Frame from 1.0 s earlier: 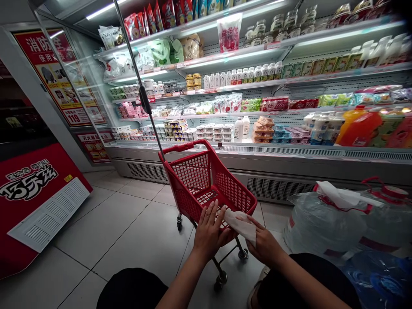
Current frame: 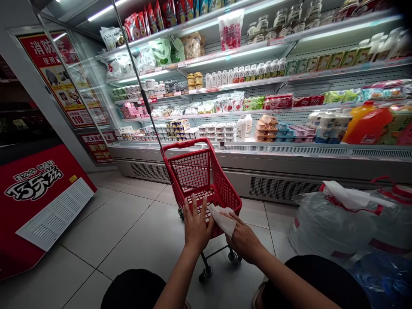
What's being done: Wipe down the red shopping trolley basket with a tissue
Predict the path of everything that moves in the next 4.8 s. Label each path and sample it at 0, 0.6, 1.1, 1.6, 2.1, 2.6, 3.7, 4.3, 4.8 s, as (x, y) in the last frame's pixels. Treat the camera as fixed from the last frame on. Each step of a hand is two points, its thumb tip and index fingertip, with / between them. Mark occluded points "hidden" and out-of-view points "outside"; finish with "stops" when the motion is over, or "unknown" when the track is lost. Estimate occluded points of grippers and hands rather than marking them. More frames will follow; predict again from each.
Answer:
red shopping trolley: (202, 189) (200, 191) (200, 192) (206, 188) (212, 188) (214, 191) stops
white tissue: (223, 219) (232, 215) (211, 219) (215, 206) (226, 190) (213, 201) (241, 175) (210, 209) (225, 193)
left hand: (209, 214)/(206, 196) (200, 215)/(199, 196) (200, 217)/(198, 199) (218, 223)/(204, 202) (210, 222)/(202, 201) (203, 221)/(193, 200) (194, 218)/(189, 200) (197, 217)/(193, 199) (206, 218)/(201, 199)
right hand: (229, 232)/(217, 215) (238, 229)/(226, 212) (220, 230)/(205, 219) (219, 220)/(208, 208) (232, 201)/(224, 190) (223, 213)/(212, 203) (249, 184)/(242, 173) (220, 220)/(209, 206) (228, 209)/(223, 194)

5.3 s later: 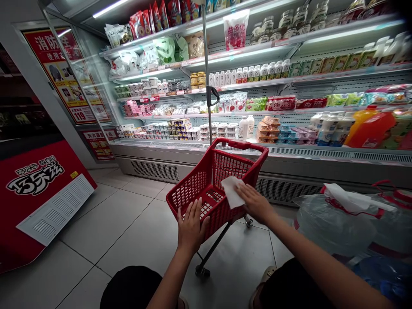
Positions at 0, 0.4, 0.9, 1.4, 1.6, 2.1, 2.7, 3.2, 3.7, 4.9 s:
red shopping trolley: (216, 189) (216, 188) (216, 188) (215, 188) (216, 187) (218, 186) (220, 184) (219, 184) (220, 184) (224, 185)
white tissue: (233, 191) (217, 210) (235, 184) (223, 213) (225, 212) (225, 218) (230, 212) (249, 202) (229, 214) (260, 207)
left hand: (207, 217)/(202, 199) (211, 216)/(205, 198) (216, 224)/(209, 202) (234, 236)/(222, 208) (218, 236)/(219, 213) (210, 219)/(210, 201) (218, 232)/(223, 202) (210, 221)/(215, 202) (221, 228)/(225, 208) (213, 205)/(222, 187)
right hand: (243, 203)/(233, 187) (227, 228)/(215, 209) (242, 194)/(235, 180) (235, 229)/(218, 211) (239, 222)/(223, 208) (238, 229)/(225, 213) (226, 235)/(220, 215) (254, 216)/(251, 199) (238, 234)/(225, 213) (265, 224)/(262, 206)

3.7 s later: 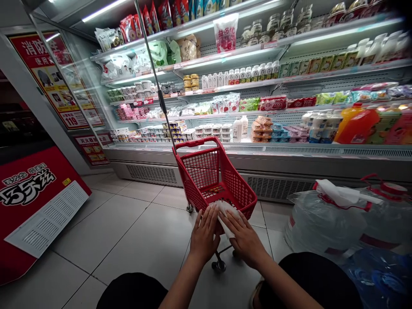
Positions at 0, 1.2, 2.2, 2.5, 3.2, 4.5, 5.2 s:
white tissue: (225, 215) (254, 206) (247, 193) (212, 193) (217, 192) (233, 192) (239, 190)
left hand: (217, 230)/(220, 209) (209, 207)/(217, 188) (207, 206)/(211, 186) (208, 204)/(211, 187) (210, 209)/(216, 191) (197, 205)/(205, 187) (196, 203)/(203, 186)
right hand: (234, 234)/(220, 215) (260, 224)/(256, 205) (248, 203)/(245, 189) (216, 204)/(210, 188) (221, 202)/(215, 188) (235, 202)/(231, 187) (245, 199)/(238, 186)

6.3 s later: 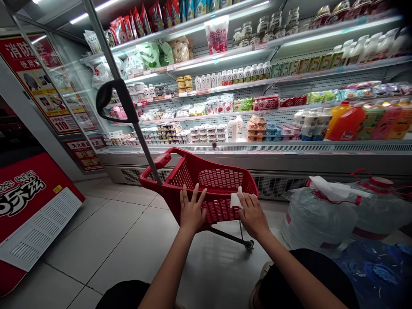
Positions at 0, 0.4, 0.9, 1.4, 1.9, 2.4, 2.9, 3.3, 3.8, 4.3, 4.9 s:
red shopping trolley: (205, 189) (204, 188) (201, 192) (203, 192) (207, 191) (209, 189) (206, 189) (204, 193) (200, 194) (199, 196) (202, 196)
white tissue: (236, 199) (211, 201) (240, 211) (240, 220) (225, 232) (246, 204) (233, 208) (236, 173) (223, 218) (220, 195) (205, 218)
left hand: (203, 208)/(205, 188) (202, 209)/(206, 189) (193, 205)/(197, 189) (209, 207)/(200, 199) (203, 208)/(199, 197) (202, 205)/(201, 193) (222, 234)/(225, 215) (211, 244)/(219, 224) (200, 246)/(212, 229) (193, 243)/(205, 230) (179, 230)/(184, 215)
right hand: (240, 206)/(238, 193) (218, 207)/(212, 191) (246, 217)/(239, 203) (253, 218)/(235, 214) (233, 236)/(220, 226) (269, 218)/(250, 205) (250, 211)/(234, 204) (246, 183)/(237, 168) (236, 237)/(219, 232) (230, 204)/(218, 202) (220, 226)/(201, 227)

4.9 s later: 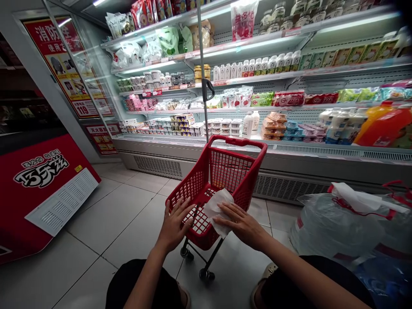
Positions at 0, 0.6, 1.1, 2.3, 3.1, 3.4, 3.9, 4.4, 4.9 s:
red shopping trolley: (216, 189) (232, 192) (238, 190) (240, 187) (241, 186) (240, 189) (236, 190) (234, 187) (233, 186)
white tissue: (219, 210) (243, 199) (210, 220) (221, 209) (239, 196) (276, 186) (269, 189) (246, 194) (289, 172)
left hand: (192, 219)/(197, 204) (201, 219)/(200, 200) (202, 223)/(197, 196) (213, 223)/(217, 203) (214, 211)/(222, 194) (211, 212)/(219, 195) (209, 218)/(218, 201) (219, 224)/(228, 202) (215, 216)/(221, 197)
right hand: (233, 220)/(215, 218) (252, 212)/(239, 202) (217, 232)/(201, 222) (229, 219)/(214, 205) (250, 207)/(235, 193) (286, 197)/(270, 181) (279, 205)/(263, 189) (250, 211)/(241, 194) (288, 191)/(291, 172)

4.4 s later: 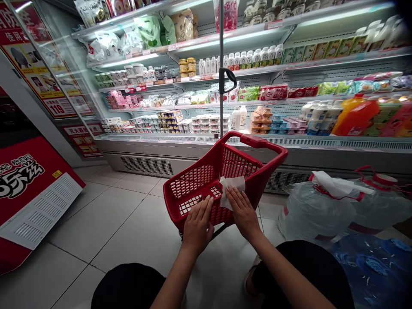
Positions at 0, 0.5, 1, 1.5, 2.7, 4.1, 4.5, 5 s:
white tissue: (232, 190) (272, 166) (275, 158) (270, 158) (235, 176) (243, 182) (239, 185) (251, 179)
left hand: (207, 221)/(214, 199) (202, 214)/(207, 195) (203, 217)/(208, 198) (202, 217)/(207, 198) (226, 204)/(230, 182) (205, 212)/(210, 191) (214, 214)/(215, 191) (214, 214)/(218, 191)
right hand: (237, 206)/(227, 191) (271, 183)/(273, 166) (263, 170)/(278, 157) (259, 173)/(267, 159) (243, 188)/(232, 177) (246, 192)/(233, 180) (233, 196)/(225, 180) (245, 195)/(242, 178)

